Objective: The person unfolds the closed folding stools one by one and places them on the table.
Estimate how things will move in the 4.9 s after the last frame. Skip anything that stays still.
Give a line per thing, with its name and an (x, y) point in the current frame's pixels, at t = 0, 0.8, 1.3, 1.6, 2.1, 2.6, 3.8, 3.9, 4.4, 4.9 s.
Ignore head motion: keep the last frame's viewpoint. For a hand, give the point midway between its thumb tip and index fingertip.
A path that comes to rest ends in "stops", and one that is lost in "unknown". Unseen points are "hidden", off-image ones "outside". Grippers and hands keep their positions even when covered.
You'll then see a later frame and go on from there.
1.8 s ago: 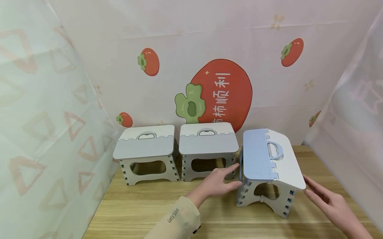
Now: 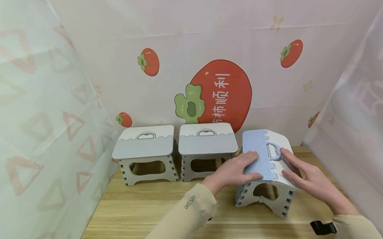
blue and white folding stool: (269, 171) (269, 171) (268, 171) (268, 170) (268, 170) (268, 171) (271, 171) (272, 172) (276, 173) (278, 174)
right hand: (282, 162) (278, 164) (277, 165) (276, 165) (275, 164) (275, 166) (272, 180) (274, 180) (286, 184) (290, 184)

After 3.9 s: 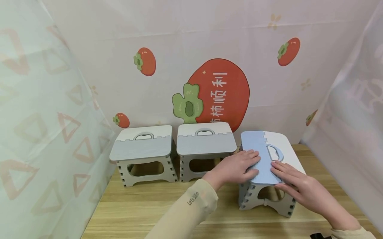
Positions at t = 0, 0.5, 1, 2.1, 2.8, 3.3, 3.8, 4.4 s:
blue and white folding stool: (271, 171) (274, 172) (277, 173) (279, 171) (280, 171) (281, 167) (278, 162) (272, 155)
left hand: (258, 165) (263, 174) (265, 178) (274, 177) (262, 166) (265, 170) unknown
right hand: (273, 179) (285, 183) (288, 183) (283, 185) (287, 185) (294, 178) (296, 170) (298, 160)

